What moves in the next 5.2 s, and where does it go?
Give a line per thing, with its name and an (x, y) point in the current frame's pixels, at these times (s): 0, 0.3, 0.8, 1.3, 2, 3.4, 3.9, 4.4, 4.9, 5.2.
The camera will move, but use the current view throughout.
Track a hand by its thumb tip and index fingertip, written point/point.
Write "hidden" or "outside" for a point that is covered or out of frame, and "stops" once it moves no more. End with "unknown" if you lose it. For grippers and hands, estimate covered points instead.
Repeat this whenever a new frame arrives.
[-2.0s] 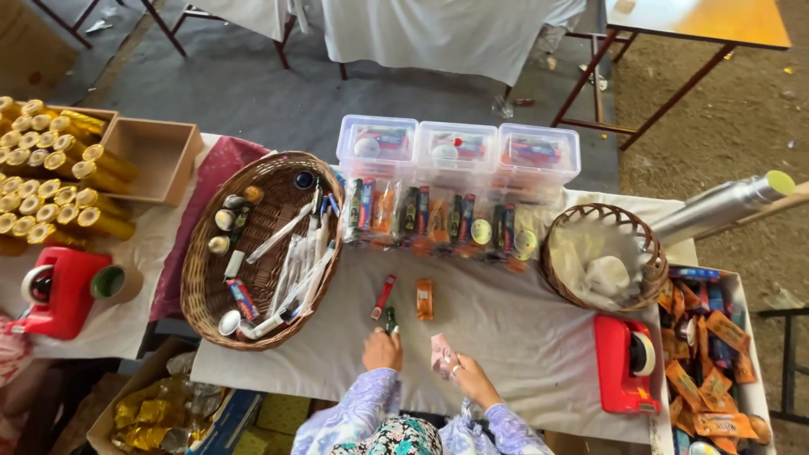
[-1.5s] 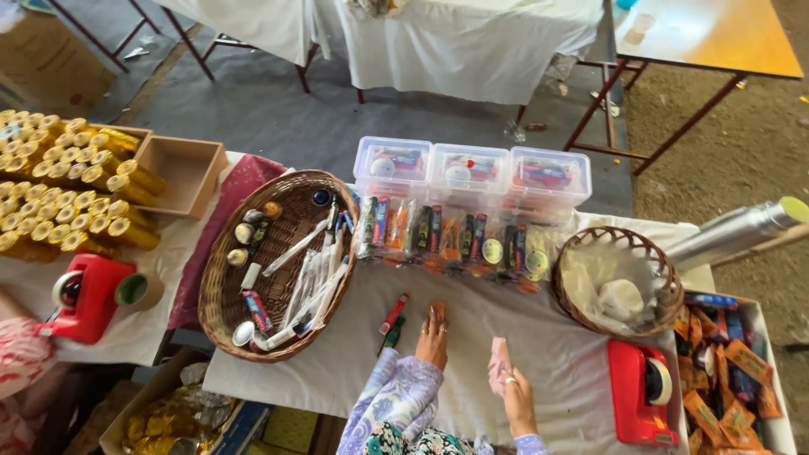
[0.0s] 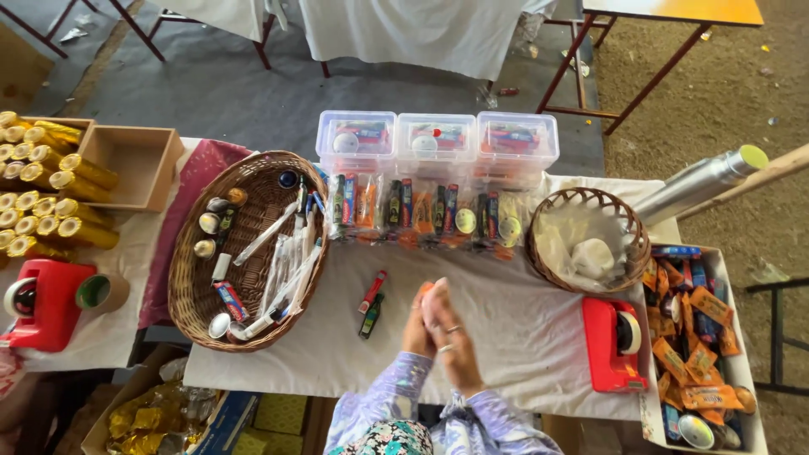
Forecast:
pink wiping cloth: (435, 303) (431, 307) (436, 325) (447, 295) (471, 303) (472, 314) (468, 311) (420, 298) (462, 341) (446, 329)
orange soap packet: (422, 294) (422, 302) hidden hidden (446, 288) (453, 298) (439, 308) (423, 316) (444, 309) (445, 286)
left hand: (429, 303)/(427, 292) (425, 306)/(431, 296) (435, 309)/(438, 306) (427, 302)/(461, 296) (445, 279)/(447, 275) (441, 297)/(435, 279) (443, 311)/(440, 296) (415, 312)/(432, 308) (433, 305)/(434, 302) (443, 332)/(442, 331)
right hand: (444, 322)/(445, 294) (439, 323)/(435, 301) (452, 332)/(442, 322) (454, 312)/(453, 287) (480, 323)/(472, 302) (484, 317)/(475, 318) (473, 319)/(475, 309) (426, 312)/(428, 294) (464, 342)/(466, 333) (451, 336)/(459, 324)

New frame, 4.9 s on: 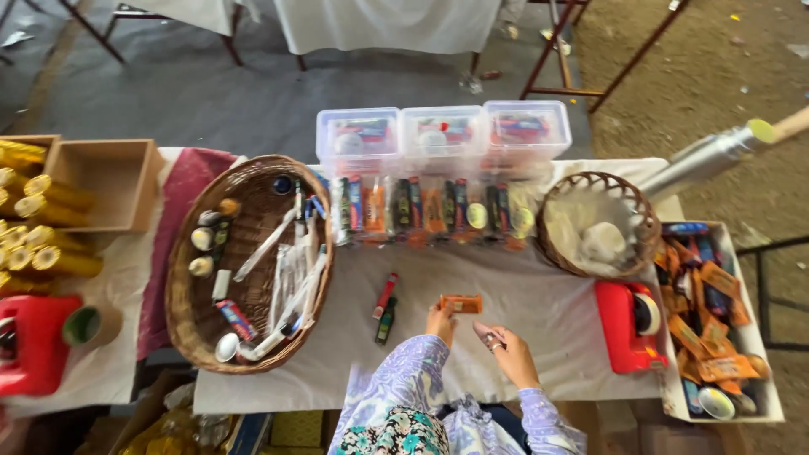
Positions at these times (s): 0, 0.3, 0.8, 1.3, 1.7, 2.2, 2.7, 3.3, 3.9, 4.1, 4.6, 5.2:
pink wiping cloth: (489, 337) (469, 326) (480, 310) (563, 300) (559, 281) stops
orange soap packet: (461, 305) (461, 282) stops
small dark bottle with green cap: (386, 321) (386, 321) (386, 321) (386, 321) (386, 321) (386, 321) (386, 321) (386, 321) (386, 321) (386, 321) (386, 321) (425, 302)
clear plastic pouch: hidden hidden hidden hidden (566, 215) (572, 222) (573, 231) (530, 261) (407, 348) (404, 350) (409, 360) (390, 347)
left hand: (449, 301)/(448, 298) (464, 329)/(460, 327) (487, 314)/(485, 311) (549, 316)/(543, 309) (565, 230)/(558, 225) (550, 220)/(546, 225) (565, 248)/(561, 245) (477, 266)/(479, 266) (380, 348)/(377, 350) (382, 354)/(375, 355) (389, 362)/(394, 356) (373, 346)/(376, 333)
right hand: (490, 338)/(491, 329) (477, 333)/(483, 320) (557, 281)/(551, 276) (582, 229)/(588, 224) (567, 231)/(567, 226) (567, 248)/(567, 235) (567, 249)/(573, 230) (580, 239)/(585, 228) (450, 334)/(436, 321) (413, 377)/(421, 327) (410, 329)/(404, 337) (426, 312)/(431, 289)

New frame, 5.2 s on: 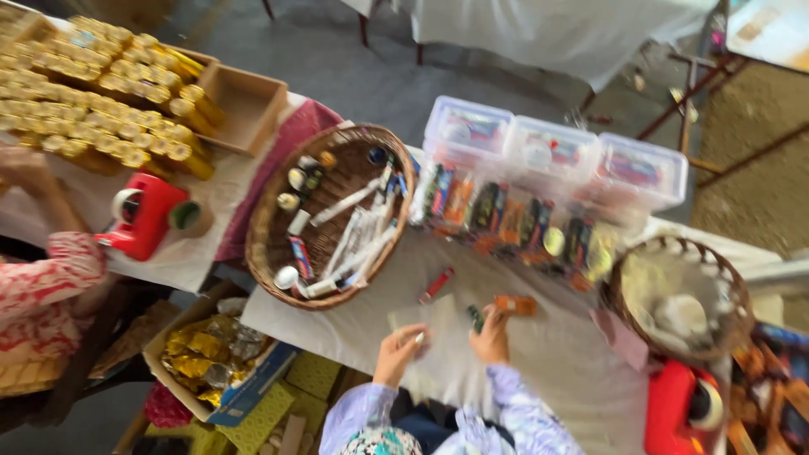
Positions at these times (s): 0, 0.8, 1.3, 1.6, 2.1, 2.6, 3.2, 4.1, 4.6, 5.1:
orange soap packet: (514, 306) (514, 306) (514, 306) (514, 306) (514, 306) (514, 306) (514, 306) (514, 306) (505, 312) (573, 318)
small dark bottle with green cap: (477, 318) (554, 346) (482, 371) (445, 389) (440, 366) (482, 359) (483, 366) (489, 380) (461, 360) (479, 345)
red and blue toothpaste box: (436, 286) (436, 286) (436, 286) (436, 286) (484, 301) (553, 318) (535, 328) (533, 355) (476, 354) (496, 351)
clear plastic pouch: (432, 348) (491, 365) (490, 368) (460, 368) (460, 341) (505, 352) (505, 360) (512, 383) (486, 347) (506, 349)
left hand: (417, 341)/(422, 329) (494, 351)/(499, 341) (491, 367)/(497, 364) (449, 350)/(459, 342) (443, 334)/(451, 323) (499, 339)/(509, 324) (502, 348)/(511, 335) (509, 362)/(520, 352) (466, 331)/(476, 320) (499, 344)/(506, 331)
right hand: (474, 329)/(487, 309) (558, 346)/(581, 319) (505, 340)/(506, 330) (472, 296)/(471, 277) (487, 319)/(489, 303) (568, 336)/(571, 315) (566, 335)/(562, 309) (551, 342)/(557, 323) (516, 323)/(513, 300) (597, 325)/(594, 305)

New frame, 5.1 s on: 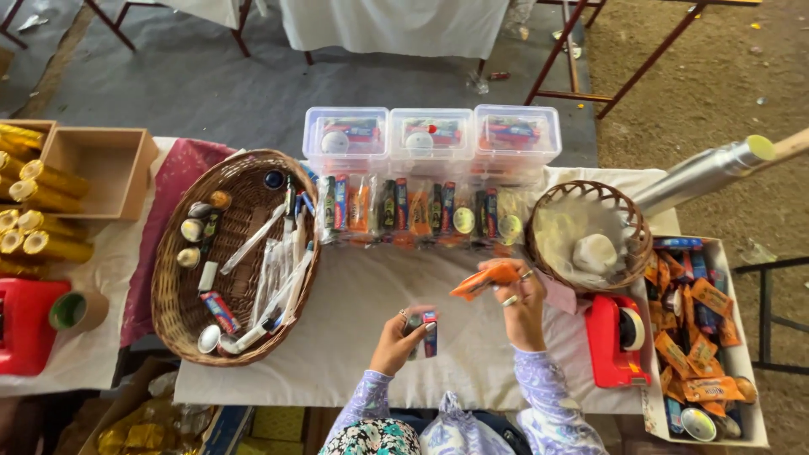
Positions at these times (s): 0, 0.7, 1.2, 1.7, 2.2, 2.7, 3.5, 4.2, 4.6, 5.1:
orange soap packet: (487, 279) (464, 311) (460, 336) (456, 339) (447, 332) (458, 338) (447, 335) (453, 345) (438, 225) (422, 211)
small dark bottle with green cap: (412, 334) (418, 336) (421, 344) (415, 341) (409, 330) (424, 331) (418, 326) (424, 350) (400, 220) (392, 205)
red and blue toothpaste box: (430, 334) (434, 344) (440, 338) (431, 336) (424, 326) (439, 331) (430, 329) (435, 345) (418, 221) (405, 205)
clear plastic pouch: (439, 329) (442, 337) (445, 331) (438, 327) (436, 319) (449, 323) (440, 325) (441, 344) (423, 220) (409, 205)
left hand: (430, 326)/(434, 311) (439, 330)/(444, 315) (432, 325)/(440, 309) (435, 333)/(443, 317) (430, 331)/(434, 312) (438, 334)/(439, 319) (407, 315)/(402, 310) (414, 330)/(412, 329) (383, 318)/(392, 313) (380, 356)/(387, 357)
right hand: (503, 282)/(495, 264) (473, 314)/(466, 297) (463, 333)/(465, 286) (475, 340)/(467, 332) (458, 355)/(456, 331) (473, 323)/(468, 299) (466, 317)/(467, 315) (450, 319)/(449, 321) (445, 200)/(445, 197) (437, 191)/(448, 185)

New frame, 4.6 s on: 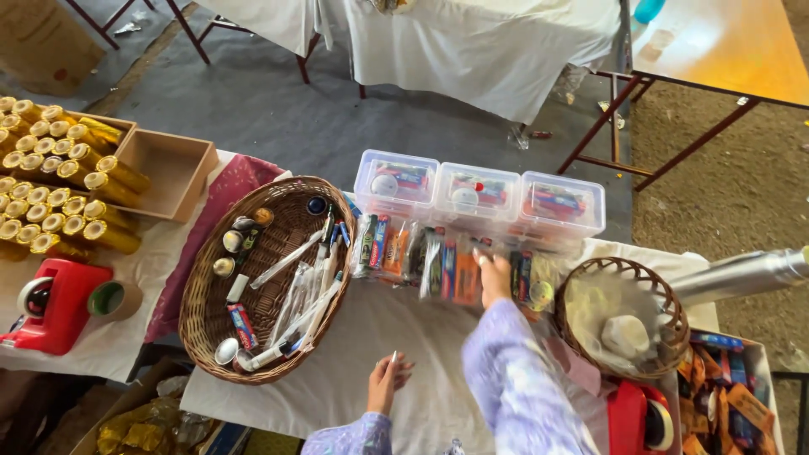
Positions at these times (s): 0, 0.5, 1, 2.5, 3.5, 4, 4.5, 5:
pink wiping cloth: (578, 368) (578, 368) (578, 368) (578, 368) (578, 368) (578, 368) (554, 361) (425, 316)
orange soap packet: (466, 276) (453, 260) (454, 253) stops
small dark bottle with green cap: (430, 265) (425, 250) stops
red and blue toothpaste box: (447, 269) (437, 251) (439, 244) stops
clear plastic pouch: (453, 269) (441, 252) stops
orange soap packet: hidden hidden hidden (559, 410) (534, 412) (511, 389) (418, 345) (416, 343)
red and blue toothpaste box: hidden hidden hidden hidden (598, 421) (571, 397) (426, 338) (406, 341)
small dark bottle with green cap: hidden hidden hidden hidden hidden (557, 414) (433, 349) (432, 350)
left hand: (394, 357)/(403, 354) (383, 395)/(389, 397) (384, 391)/(393, 394) (581, 422)/(572, 419) (558, 413)/(552, 407) (526, 391)/(528, 383) (425, 346)/(407, 337) (403, 338)/(430, 332)
right hand: (476, 250)/(475, 247) (469, 239)/(481, 235) (514, 445)/(522, 417) (687, 410)/(697, 407) (666, 373)/(684, 374) (595, 434)/(603, 434) (552, 374)/(552, 365) (414, 367)/(418, 341)

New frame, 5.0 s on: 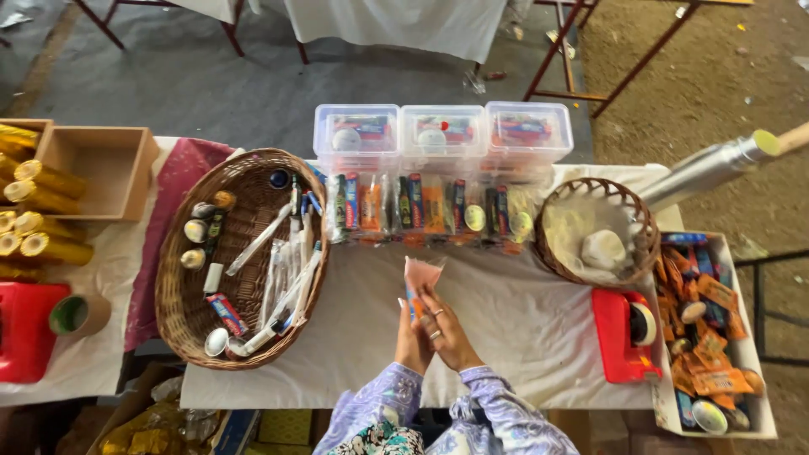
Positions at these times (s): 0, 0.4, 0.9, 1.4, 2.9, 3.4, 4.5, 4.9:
pink wiping cloth: (422, 276) (437, 285) (446, 267) (447, 284) (474, 262) (481, 318) (486, 332) (453, 281)
orange soap packet: (416, 305) (431, 303) (453, 301) (438, 309) hidden (442, 298) (386, 327) (386, 327)
red and blue toothpaste box: (410, 301) (426, 310) (426, 310) (426, 310) (426, 310) (426, 310) (424, 306) (446, 307)
left hand: (402, 302)/(427, 292) (424, 306)/(458, 300) (458, 310)/(461, 294) (429, 308)/(432, 294) (444, 316)/(459, 302) (433, 305)/(435, 299) (427, 316)/(407, 289) (455, 322)/(452, 304)
right hand: (419, 326)/(419, 300) (438, 324)/(431, 304) (466, 298)/(464, 272) (455, 335)/(448, 305) (459, 312)/(455, 283) (492, 316)/(483, 301) (491, 327)/(491, 311) (461, 300)/(457, 273)

